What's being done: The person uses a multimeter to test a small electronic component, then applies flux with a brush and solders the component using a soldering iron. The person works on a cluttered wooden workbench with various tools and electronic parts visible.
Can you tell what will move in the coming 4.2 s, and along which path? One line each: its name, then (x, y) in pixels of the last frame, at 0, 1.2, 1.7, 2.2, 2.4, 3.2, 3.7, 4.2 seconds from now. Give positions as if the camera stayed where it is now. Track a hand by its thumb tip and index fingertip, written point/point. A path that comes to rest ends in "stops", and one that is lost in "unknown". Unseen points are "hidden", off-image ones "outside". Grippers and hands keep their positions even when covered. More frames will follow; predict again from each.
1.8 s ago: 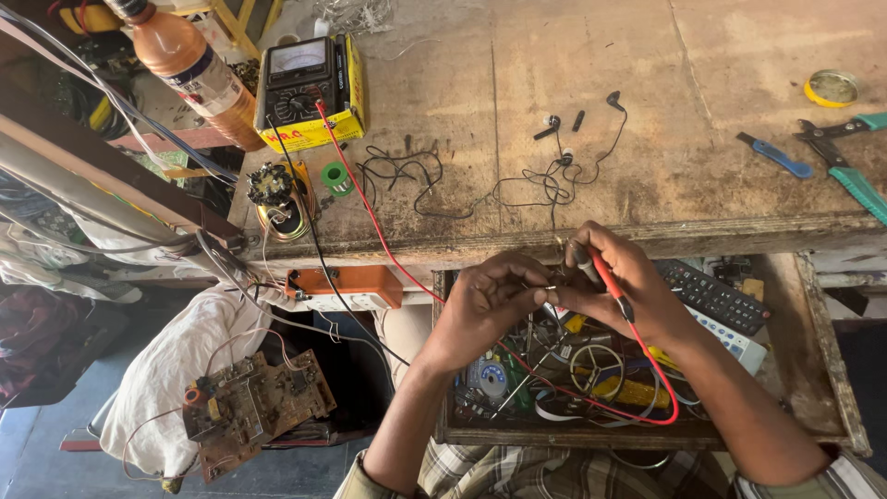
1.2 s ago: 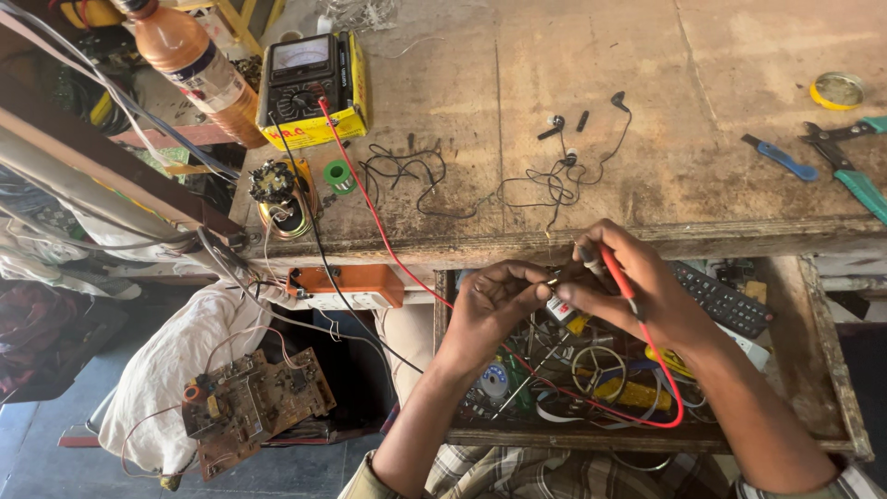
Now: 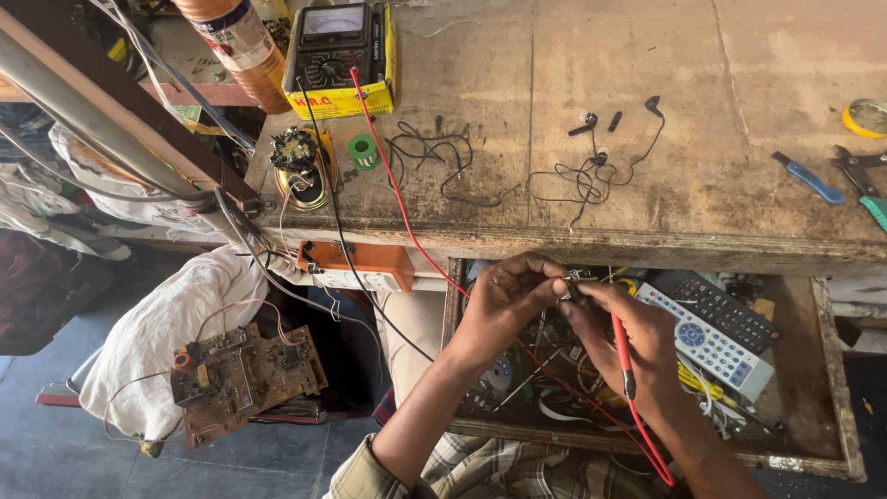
red multimeter probe: (622, 345) (665, 306) (637, 284) (639, 277) (638, 278) (634, 278) (608, 304) (610, 307)
gray multimeter probe with black lead: hidden (568, 315) (567, 319) (563, 315) (566, 316) (558, 311) (536, 317) (537, 317)
small metal audio jack plug: (570, 279) (543, 265) (540, 263) (542, 265) (544, 267) (549, 270) stops
left hand: (557, 287)/(561, 278) (535, 272)/(543, 266) (531, 267)/(538, 260) (531, 271)/(541, 265) (535, 274)/(542, 266) (547, 278)/(549, 269) stops
right hand: (569, 311)/(579, 285) (631, 277)/(639, 242) (589, 279)/(593, 259) (592, 274)/(593, 265) (590, 274)/(591, 265) (590, 271)/(593, 263) (554, 308)/(561, 285) (558, 308)/(564, 284)

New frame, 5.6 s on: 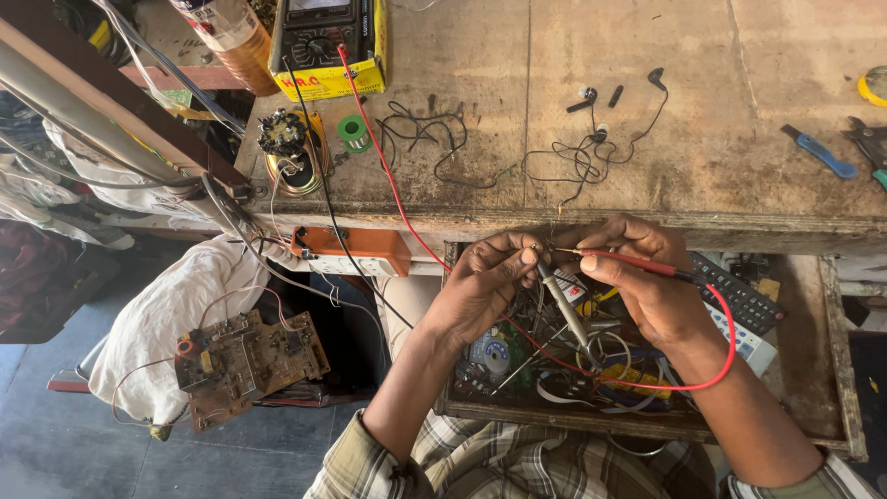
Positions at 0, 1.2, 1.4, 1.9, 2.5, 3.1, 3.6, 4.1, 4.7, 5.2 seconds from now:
red multimeter probe: (633, 262) (630, 252) (637, 254) (618, 272) (618, 268) (616, 277) stops
small metal audio jack plug: (535, 249) (533, 247) (535, 249) (544, 255) (542, 253) (549, 254) stops
left hand: (523, 255)/(534, 247) (519, 256)/(531, 246) (522, 256)/(532, 247) (536, 264)/(544, 253) (535, 261)/(543, 251) (541, 261)/(547, 253) stops

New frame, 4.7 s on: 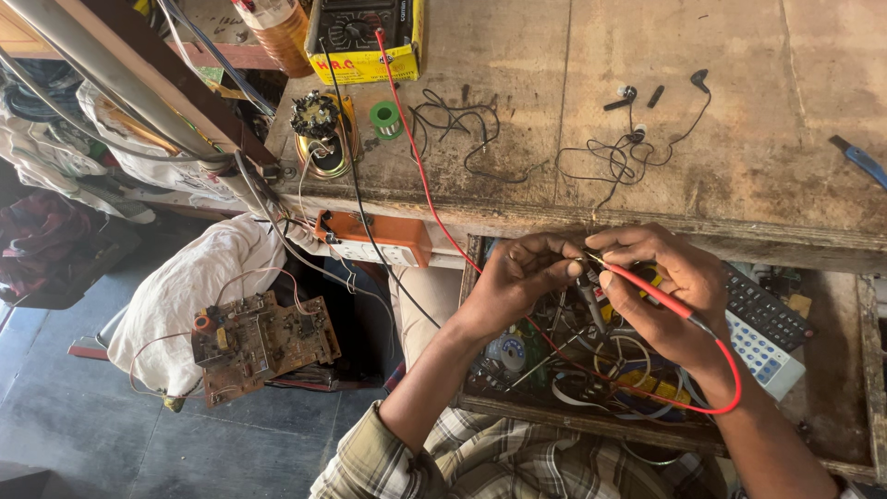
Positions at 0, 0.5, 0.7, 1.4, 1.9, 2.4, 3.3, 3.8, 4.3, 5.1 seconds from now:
red multimeter probe: (647, 288) (649, 286) (650, 285) (659, 270) stops
left hand: (575, 269)/(581, 262) (574, 268)/(580, 260) (574, 269)/(580, 262) (572, 266)/(579, 258) (557, 260)/(568, 249) (562, 264)/(573, 254) stops
right hand: (605, 271)/(609, 262) (609, 271)/(612, 259) (609, 272)/(612, 260) (616, 261)/(617, 244) (616, 261)/(618, 239) (612, 266)/(610, 251) stops

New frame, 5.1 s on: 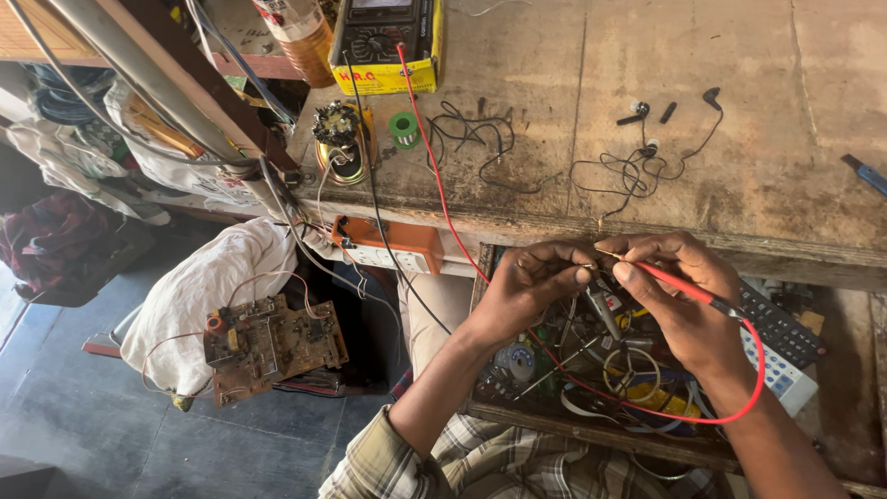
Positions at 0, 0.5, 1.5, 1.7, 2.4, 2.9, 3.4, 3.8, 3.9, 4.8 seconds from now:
right hand: (624, 270)/(628, 261) (622, 273)/(627, 262) (635, 264)/(643, 249) (633, 270)/(642, 250) (627, 273)/(631, 259) (626, 271)/(629, 253) (626, 275)/(631, 261) stops

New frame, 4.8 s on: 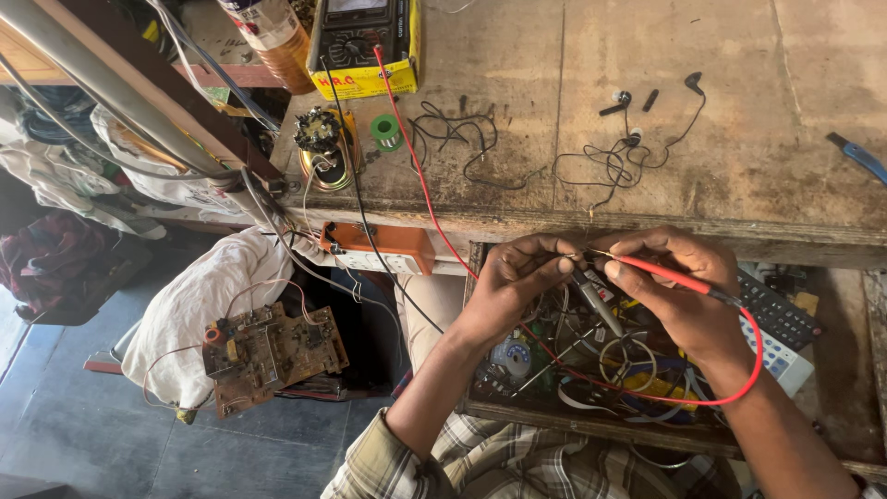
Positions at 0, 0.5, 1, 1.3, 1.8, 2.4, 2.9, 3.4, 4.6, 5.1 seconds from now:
red multimeter probe: (665, 273) (667, 270) (665, 272) (667, 270) (667, 273) (667, 269) (667, 265) (668, 265) (644, 283) (647, 284)
gray multimeter probe with black lead: (597, 304) (597, 300) (597, 300) (598, 299) (597, 299) (600, 297) (598, 292) (587, 291) stops
right hand: (614, 269)/(616, 257) (616, 266)/(619, 252) (616, 267)/(620, 254) (616, 265)/(619, 252) (615, 265)/(623, 251) (617, 262)/(625, 250) (616, 258)/(622, 244) (617, 256)/(625, 241) (587, 287)/(589, 263) (589, 286)/(593, 262)

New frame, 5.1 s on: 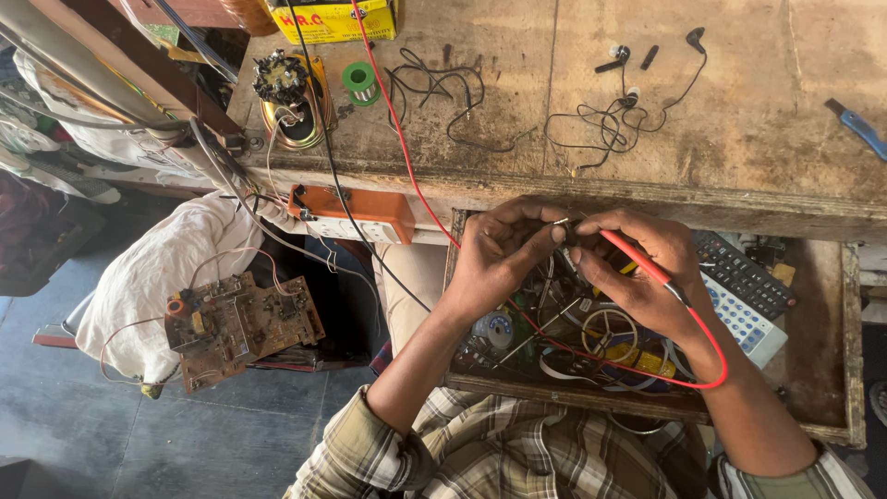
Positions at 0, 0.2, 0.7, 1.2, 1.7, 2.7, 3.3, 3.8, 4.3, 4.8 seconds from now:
red multimeter probe: (636, 256) (633, 256) (631, 258) (657, 216) (651, 208) (652, 210) (659, 215) (657, 219) (651, 225) (645, 228)
right hand: (577, 258)/(581, 233) (576, 259)/(579, 235) (575, 259)/(577, 235) (612, 210)/(614, 195) (610, 204)/(611, 191) (610, 207)/(613, 192) (615, 208)/(624, 203) (611, 209)/(619, 201) (607, 215)/(610, 201) (604, 221)/(605, 205)

